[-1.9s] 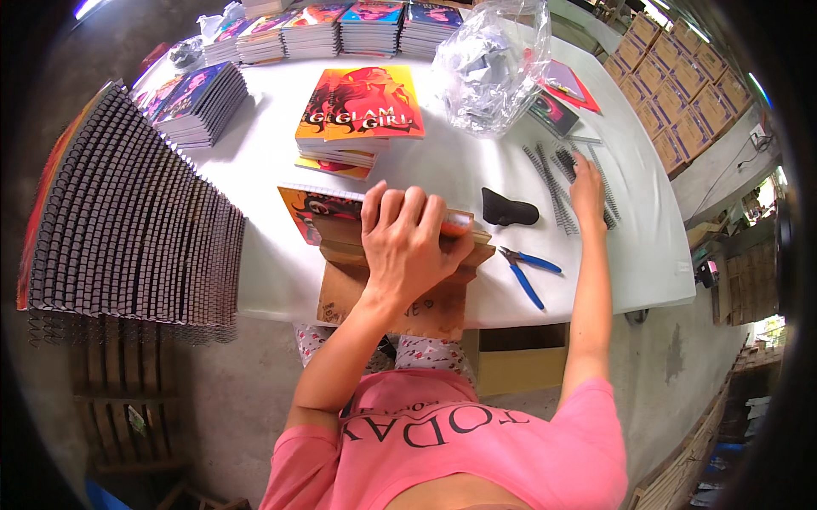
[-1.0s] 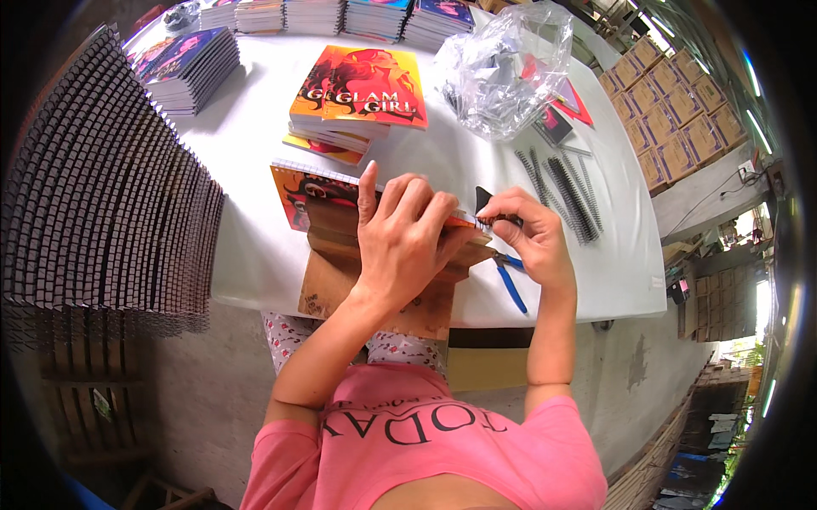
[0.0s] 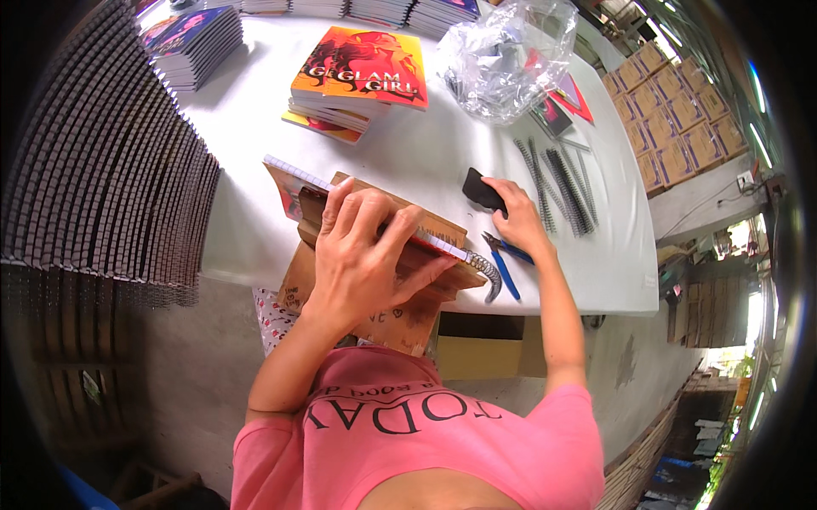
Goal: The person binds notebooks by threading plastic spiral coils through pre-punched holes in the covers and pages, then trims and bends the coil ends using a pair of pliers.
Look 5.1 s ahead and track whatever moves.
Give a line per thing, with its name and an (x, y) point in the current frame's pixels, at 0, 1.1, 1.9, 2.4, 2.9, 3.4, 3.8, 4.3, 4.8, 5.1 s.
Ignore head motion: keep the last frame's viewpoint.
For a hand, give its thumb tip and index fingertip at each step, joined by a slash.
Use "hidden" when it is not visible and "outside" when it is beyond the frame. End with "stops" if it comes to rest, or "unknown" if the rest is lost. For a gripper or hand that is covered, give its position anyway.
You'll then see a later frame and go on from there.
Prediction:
Glam Girl notebook: (364, 217) (326, 203) (339, 211) (383, 212) (374, 202) (384, 202) (378, 204) (252, 87) (342, 183) (346, 185)
black spiral coil: (489, 273) (529, 311) (506, 294) (478, 242) (437, 216) (401, 195) (385, 193) (224, 20) (414, 200) (418, 202)
black rubber pad: (484, 191) (487, 266) (445, 204) (471, 181) (418, 175) (325, 162) (368, 145) (492, 181) stops
blue-handled pliers: (504, 259) (504, 259) (504, 259) (504, 259) (504, 259) (504, 259) (503, 259) (502, 259) (469, 324) (431, 317)
wooden binding stand: (373, 274) (364, 289) (366, 292) (388, 278) (379, 270) (378, 273) (374, 271) (387, 262) stops
left hand: (441, 261)/(419, 217) (443, 259)/(408, 221) (451, 256)/(415, 178) (402, 223)/(343, 185) (379, 210)/(322, 166) (374, 204)/(296, 138) (349, 183)/(299, 149) (115, 126)/(114, 114) (370, 264)/(385, 244) (350, 274)/(390, 245)
right hand: (500, 211)/(492, 178) (470, 269)/(467, 245) (470, 218)/(458, 207) (444, 188)/(430, 178) (418, 174)/(389, 162) (378, 150)/(353, 138) (391, 142)/(364, 120) (497, 238)/(510, 205) (448, 323)/(465, 286) (408, 328)/(412, 290)

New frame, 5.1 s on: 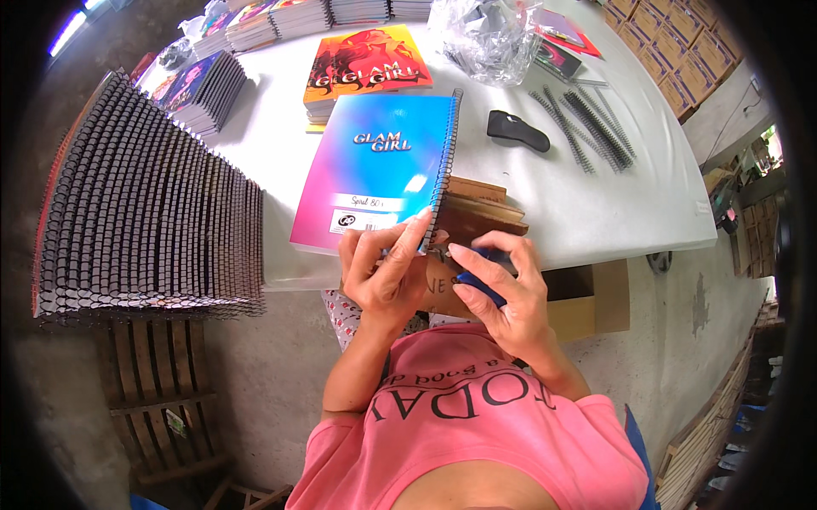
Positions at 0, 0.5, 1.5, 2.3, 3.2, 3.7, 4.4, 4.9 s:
Glam Girl notebook: (377, 171) (369, 152) outside (69, 179) (61, 179) stops
Glam Girl notebook: (382, 60) (382, 60) (382, 60) (382, 60) (367, 62) (354, 81) (414, 244) (388, 133)
black spiral coil: (446, 170) (393, 165) outside (55, 210) (52, 221) hidden hidden hidden
blue-handled pliers: (479, 272) (564, 216) (553, 218) stops
left hand: (399, 251)/(426, 212) (347, 209)/(283, 196) unknown
right hand: (461, 289)/(457, 251) (547, 228)/(555, 195) unknown

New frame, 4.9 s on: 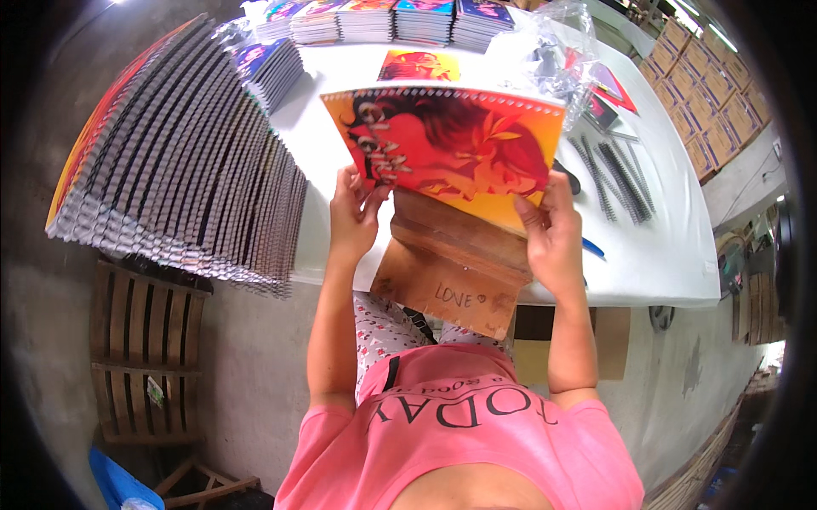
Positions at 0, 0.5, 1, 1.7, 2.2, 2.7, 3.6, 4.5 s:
Glam Girl notebook: (447, 150) (442, 203) (416, 199) (426, 201) (425, 199) (431, 203) (432, 204) (412, 201)
black spiral coil: hidden (584, 159) (592, 157) (549, 220) (546, 239) (545, 229) (571, 248) (565, 226)
black spiral coil: hidden hidden hidden (555, 231) (555, 231) (555, 231) (587, 177) hidden
black rubber pad: (568, 178) (568, 178) (568, 178) (568, 178) (568, 178) (568, 178) (568, 178) (539, 207)
left hand: (382, 191)/(370, 172) (374, 205)/(341, 174) (523, 230)/(499, 212) (520, 231)/(507, 210) (522, 234)/(507, 213) (513, 232)/(492, 202) (512, 239)/(486, 210) (513, 234)/(480, 207)
right hand: (521, 196)/(530, 177) (587, 165)/(594, 158) (603, 184)/(593, 145) (557, 222)/(544, 212) (561, 243)/(539, 225) (554, 231)/(537, 218) (602, 188)/(603, 180) (560, 219)/(549, 213)

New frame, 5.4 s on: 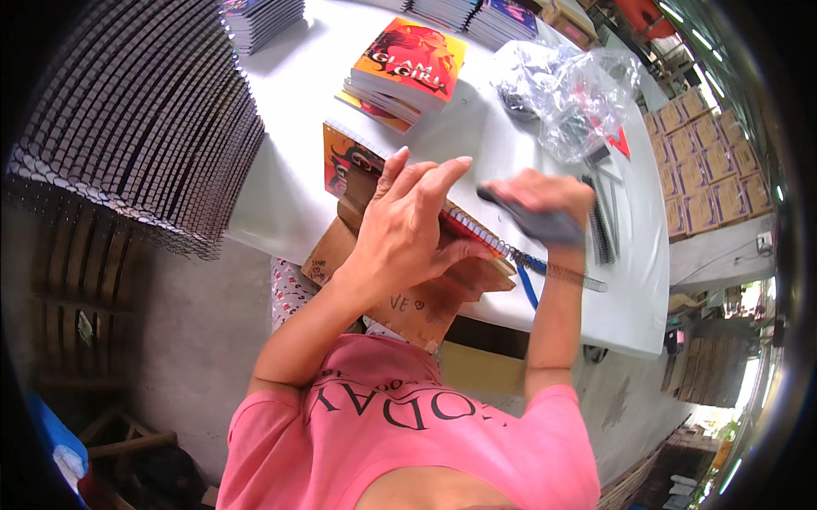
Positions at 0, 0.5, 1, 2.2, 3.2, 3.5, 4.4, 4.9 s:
Glam Girl notebook: (377, 185) (416, 188) (414, 188) (396, 145) (421, 170) (421, 168) (463, 149) hidden
black spiral coil: (530, 260) (507, 244) (451, 184) (420, 124) (477, 200) (477, 199) (449, 74) hidden
black rubber pad: (536, 219) (499, 212) (435, 128) (518, 195) stops
blue-handled pliers: (527, 273) (527, 273) (527, 273) (527, 273) (469, 306) (464, 306) (523, 273) (523, 273)
left hand: (478, 249)/(468, 158) (447, 207)/(402, 160) (426, 183)/(377, 128) (319, 71)/(319, 82) (406, 254)/(457, 226) (405, 254)/(458, 228) (320, 92)/(265, 46) unknown
right hand: (501, 212)/(491, 190) (487, 180)/(469, 168) (457, 152)/(429, 132) (530, 214)/(548, 180) (444, 317)/(464, 277) (443, 317)/(455, 276) (531, 228)/(567, 194) unknown

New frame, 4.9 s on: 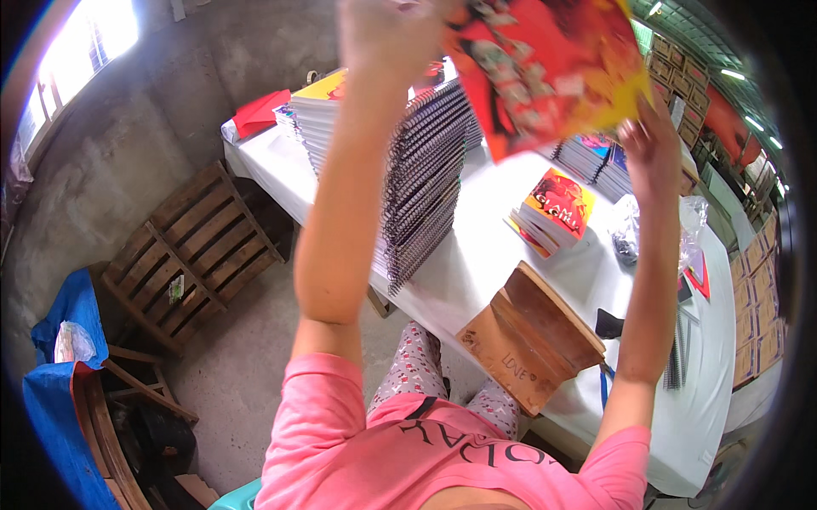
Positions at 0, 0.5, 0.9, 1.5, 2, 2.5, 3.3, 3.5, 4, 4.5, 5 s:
Glam Girl notebook: (543, 66) (380, 80) (374, 84) (378, 74) stops
Glam Girl notebook: (562, 201) (562, 201) (562, 201) (561, 204) (586, 191) (563, 307) (568, 261) (560, 234) (540, 279) (524, 276) (525, 278)
black spiral coil: (466, 76) (345, 65) (331, 67) (320, 65) (320, 65) hidden hidden hidden hidden hidden hidden
black spiral coil: hidden hidden hidden hidden hidden hidden hidden hidden (647, 333) (660, 314) (613, 315)
wooden binding stand: (530, 338) (530, 338) (530, 338) (534, 327) stops
left hand: (443, 5)/outside (296, 71)/(301, 73) (271, 92)/(284, 84) (508, 385)/(525, 377) (529, 367)/(539, 342) (515, 300)/(512, 283) (495, 268)/(491, 254) (502, 252)/(497, 240) (492, 271)/(490, 244) (591, 316)/(584, 297) (593, 316)/(583, 294)
right hand: (631, 103)/(629, 77) (455, 64)/(454, 61) (462, 57)/(465, 53) (569, 215)/(575, 225) (593, 202)/(608, 196) (602, 344)/(625, 328) (606, 315)/(624, 298) (603, 280)/(620, 260) (646, 336)/(659, 330) (662, 325)/(665, 291) (611, 319)/(613, 302)

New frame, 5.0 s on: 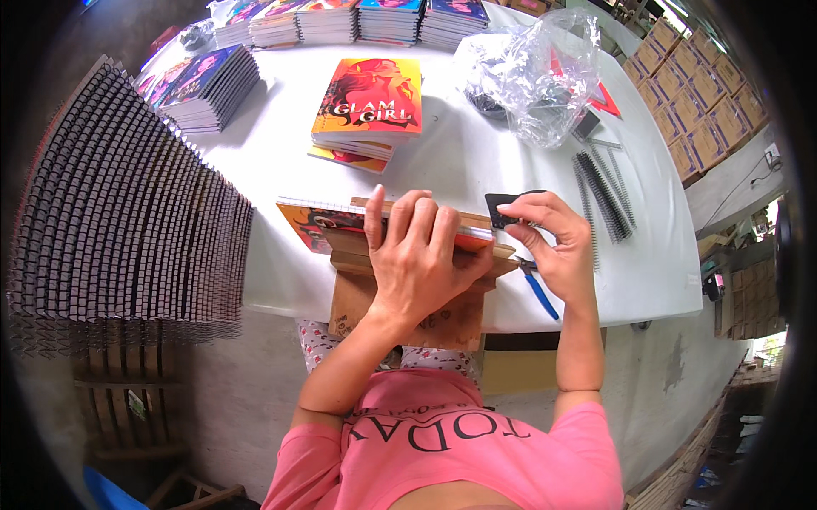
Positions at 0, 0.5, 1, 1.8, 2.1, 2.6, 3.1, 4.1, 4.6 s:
Glam Girl notebook: (364, 223) (362, 226) (362, 218) (352, 218) (349, 222) (348, 230) (356, 234) (370, 244) (347, 232)
black spiral coil: (513, 223) (493, 235) (507, 238) (513, 241) (499, 242) (489, 256) (573, 291) (516, 291) (525, 323)
black rubber pad: (507, 207) (507, 207) (507, 207) (507, 207) (507, 207) (507, 207) (507, 207) (534, 187) (498, 293)
wooden binding stand: (415, 280) (415, 280) (415, 280) (415, 280) (415, 280) (415, 280) (415, 280) (407, 307) (396, 305)
left hand: (482, 236)/(452, 217) (474, 249)/(461, 239) (480, 241)/(458, 230) (462, 243)/(444, 209) (463, 254)/(437, 238) (463, 259)/(438, 249) (474, 262)/(457, 250) (453, 281)/(425, 241) (448, 275)/(418, 252)
right hand: (512, 228)/(504, 208) (494, 243)/(485, 228) (502, 239)/(493, 227) (500, 240)/(496, 221) (495, 264)/(493, 244) (476, 261)/(486, 251) (488, 272)/(492, 252) (535, 197)/(535, 178) (511, 272)/(487, 264)

